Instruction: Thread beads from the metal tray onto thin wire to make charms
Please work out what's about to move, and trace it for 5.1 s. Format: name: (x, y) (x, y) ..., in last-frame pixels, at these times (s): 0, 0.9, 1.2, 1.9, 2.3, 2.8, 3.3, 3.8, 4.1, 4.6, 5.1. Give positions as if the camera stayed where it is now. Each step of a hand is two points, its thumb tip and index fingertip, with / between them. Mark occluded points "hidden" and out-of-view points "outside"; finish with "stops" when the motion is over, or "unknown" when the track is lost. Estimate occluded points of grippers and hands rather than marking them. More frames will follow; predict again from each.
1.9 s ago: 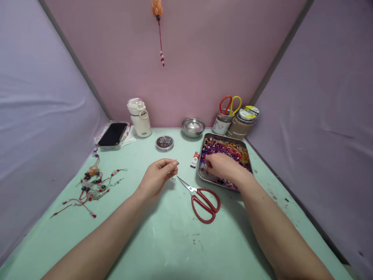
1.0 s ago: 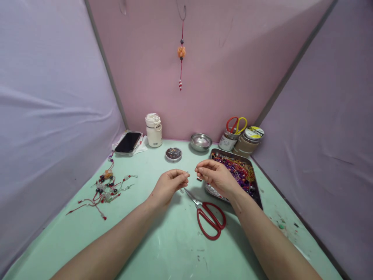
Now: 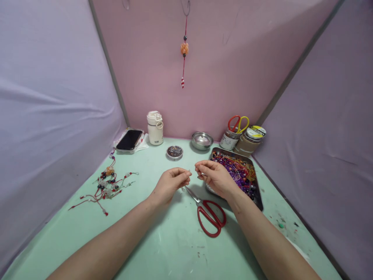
thin wire strung with clear beads: (184, 188) (184, 189) (183, 188) (183, 188) (183, 188) (182, 187) (182, 188) (184, 188) (186, 187) (189, 184) (193, 190)
small clear bead: (195, 166) (194, 165) (194, 165) (194, 165) (193, 165) (193, 166) (192, 167) (189, 168) (190, 171) hidden hidden
right hand: (198, 166)/(196, 166) (198, 166)/(195, 166) (198, 166)/(195, 165) (198, 166)/(195, 165) (197, 166)/(194, 166) (196, 167)/(193, 166) (195, 167)/(193, 167) (191, 170)/(188, 167) (192, 169)/(191, 172) (195, 170)/(194, 176) (194, 169)/(193, 172)

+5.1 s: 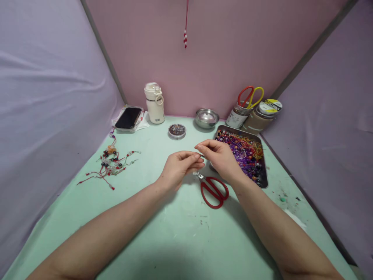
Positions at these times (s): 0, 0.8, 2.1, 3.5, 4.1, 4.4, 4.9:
thin wire strung with clear beads: (196, 167) (185, 161) (181, 162) (181, 162) (190, 165) (191, 163) (192, 167)
left hand: (201, 154)/(201, 156) (180, 140)/(180, 141) (177, 139)/(177, 139) (181, 139)/(180, 141) (199, 154)/(199, 155) (197, 150)/(196, 152) (201, 152)/(197, 154)
right hand: (198, 146)/(196, 149) (185, 164)/(185, 151) (183, 165)/(186, 153) (183, 159)/(184, 153) (196, 150)/(194, 152) (196, 148)/(194, 151) (227, 148)/(225, 151)

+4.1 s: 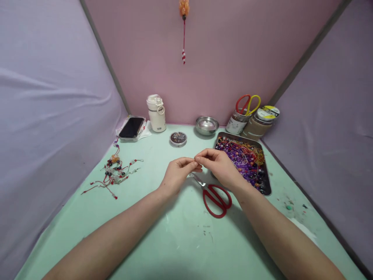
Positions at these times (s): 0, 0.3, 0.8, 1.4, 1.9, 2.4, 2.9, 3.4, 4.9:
thin wire strung with clear beads: (192, 173) (192, 171) (194, 175) (198, 178) (198, 179) (198, 180) (196, 184) (196, 184) (193, 184)
small clear bead: hidden hidden hidden hidden hidden (216, 151) (204, 155) (203, 154) (200, 159)
right hand: (197, 158)/(195, 160) (197, 156)/(195, 159) (227, 155)/(226, 157) (230, 164)/(226, 164) (225, 165)/(221, 164) (219, 154)/(218, 154) (208, 155)/(208, 151) (207, 154)/(205, 153) (202, 158)/(200, 158)

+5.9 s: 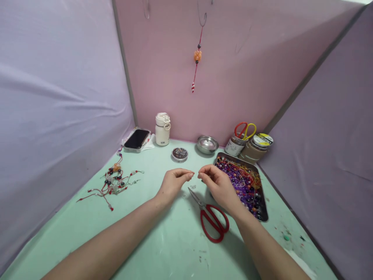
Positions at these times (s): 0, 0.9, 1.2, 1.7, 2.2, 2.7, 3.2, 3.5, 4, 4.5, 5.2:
small clear bead: (199, 173) (203, 173) (203, 176) (202, 177) (201, 177) (201, 178) (200, 180) (200, 181) hidden hidden hidden
left hand: (194, 173)/(194, 174) (195, 177)/(197, 177) (195, 177)/(198, 178) (196, 178)/(199, 178) (196, 179)/(199, 179) (197, 179)/(201, 180) (199, 183)/(201, 186) (200, 182)/(200, 186) (199, 176)/(199, 176) (196, 172)/(195, 175) (191, 168)/(189, 172)
right hand: (201, 173)/(200, 175) (205, 174)/(204, 177) (204, 176)/(204, 180) (204, 177)/(203, 180) (203, 177)/(203, 181) (202, 178)/(203, 183) (203, 181)/(201, 183) (202, 182)/(199, 184) (201, 175)/(198, 177) (199, 175)/(197, 177) (199, 177)/(200, 180)

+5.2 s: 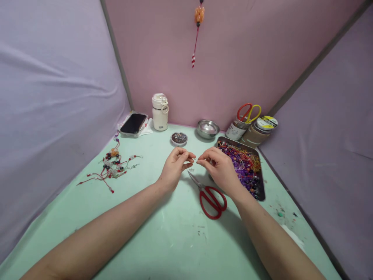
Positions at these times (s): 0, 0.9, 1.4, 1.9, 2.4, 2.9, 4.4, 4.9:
thin wire strung with clear beads: (191, 168) (184, 164) (192, 161) (197, 168) (194, 164) (192, 164) (190, 166) (194, 175)
left hand: (190, 152)/(188, 155) (187, 150)/(187, 154) (197, 159)/(193, 156) (200, 166)/(200, 165) (197, 158)/(197, 158) (197, 157)/(196, 157) (184, 145)/(183, 147) (201, 164)/(201, 166)
right hand: (199, 160)/(199, 163) (205, 158)/(205, 163) (201, 160)/(200, 164) (202, 161)/(203, 166) (197, 160)/(197, 162) (196, 161)/(196, 164) (189, 168)/(193, 163) (199, 158)/(197, 161)

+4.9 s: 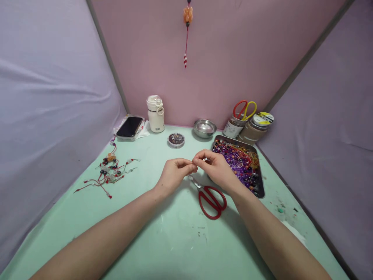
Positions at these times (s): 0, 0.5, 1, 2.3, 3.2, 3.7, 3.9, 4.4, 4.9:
thin wire strung with clear beads: (191, 176) (192, 176) (192, 176) (199, 179) (199, 178) (196, 181) (195, 181) (193, 174) (195, 182)
small clear bead: hidden hidden hidden hidden hidden (216, 166) (208, 160) (203, 157) (200, 155)
left hand: (197, 165)/(198, 166) (197, 164)/(198, 167) (198, 164)/(198, 165) (203, 166)/(200, 169) (200, 164)/(197, 167) (195, 163)/(194, 163) (192, 161)/(191, 160) (186, 155)/(185, 153) (199, 162)/(197, 166)
right hand: (195, 159)/(193, 162) (196, 160)/(194, 162) (197, 159)/(196, 162) (231, 167)/(226, 168) (222, 170)/(217, 169) (221, 166)/(217, 167) (214, 163)/(208, 165) (204, 156)/(203, 157) (203, 154)/(203, 150)

